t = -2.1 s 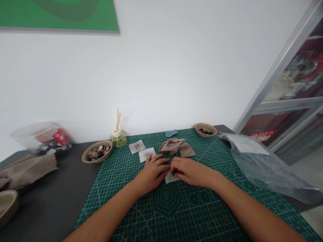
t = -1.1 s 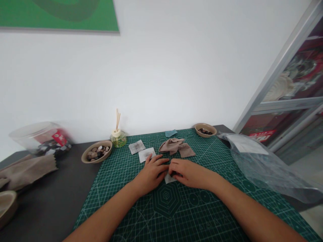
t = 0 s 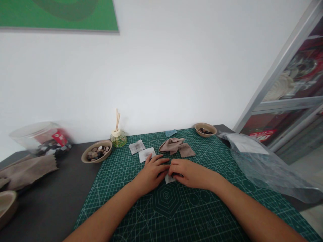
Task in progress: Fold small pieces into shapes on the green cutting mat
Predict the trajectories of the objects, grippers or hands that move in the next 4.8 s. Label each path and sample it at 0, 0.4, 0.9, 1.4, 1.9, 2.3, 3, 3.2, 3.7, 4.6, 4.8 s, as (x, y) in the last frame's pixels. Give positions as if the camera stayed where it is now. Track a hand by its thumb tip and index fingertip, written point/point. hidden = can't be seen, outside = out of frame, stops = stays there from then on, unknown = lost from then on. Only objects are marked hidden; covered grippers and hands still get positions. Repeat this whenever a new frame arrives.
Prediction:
right hand: (175, 177)/(170, 179) (176, 175)/(173, 177) (176, 176)/(171, 177) (176, 175)/(170, 175) (176, 175)/(171, 176) (174, 173)/(170, 174) stops

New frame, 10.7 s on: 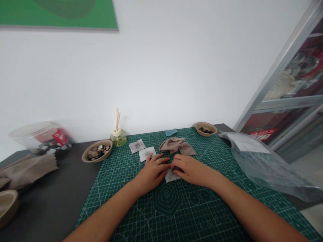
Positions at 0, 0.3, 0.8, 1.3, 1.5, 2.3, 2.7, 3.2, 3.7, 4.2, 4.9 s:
gray smudged sandpaper square: (172, 175) (171, 176) (172, 175) (172, 175) (172, 175) (163, 166) (163, 164) (153, 155) (145, 155) stops
white sandpaper square: (147, 154) (147, 154) (147, 154) (147, 154) (147, 154) (147, 154) (146, 153) (134, 152) stops
small dark stone: hidden hidden hidden hidden hidden hidden hidden (177, 164) (169, 161) (168, 164) (165, 164)
left hand: (165, 171)/(173, 168) (165, 171)/(173, 169) (165, 171)/(174, 167) (165, 171)/(173, 167) (165, 171)/(173, 167) (158, 162)/(162, 163) (164, 168)/(167, 159) (152, 158)/(158, 151) (169, 169)/(169, 161) (168, 169)/(170, 164) (167, 167)/(166, 164)
right hand: (175, 171)/(173, 172) (174, 171)/(172, 172) (175, 169)/(174, 169) (176, 169)/(174, 170) (175, 169)/(173, 169) (174, 167)/(171, 170) (176, 168)/(171, 170) (172, 169)/(169, 167) (170, 163)/(171, 157) (169, 164)/(169, 158) (175, 148)/(175, 156)

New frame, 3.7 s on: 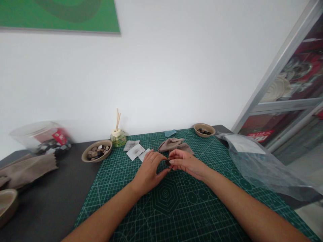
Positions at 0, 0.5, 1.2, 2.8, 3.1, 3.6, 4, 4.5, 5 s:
small dark stone: (168, 161) (167, 164) (164, 164) (158, 166) (155, 168) (157, 167) (157, 167) (159, 166) (160, 165)
pair of wooden chopsticks: (118, 122) (118, 122) (118, 122) (118, 122) (117, 120) (117, 120) (117, 121) (126, 118) (181, 134)
left hand: (168, 169)/(168, 161) (167, 169)/(169, 164) (166, 167)/(165, 163) (163, 168)/(165, 159) (163, 165)/(165, 147) (164, 166)/(167, 152) (164, 166)/(167, 153) (161, 169)/(163, 166) (162, 169)/(163, 164)
right hand: (169, 162)/(170, 157) (168, 163)/(168, 158) (174, 148)/(174, 156) (113, 125)/(121, 124) (112, 121)/(118, 127) unknown

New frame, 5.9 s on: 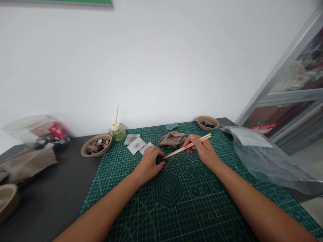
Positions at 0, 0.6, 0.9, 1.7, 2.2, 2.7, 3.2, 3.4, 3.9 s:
right hand: (190, 135)/(185, 148) (189, 140)/(184, 151) (188, 141)/(185, 152) (183, 144)/(182, 152) (184, 140)/(184, 145) stops

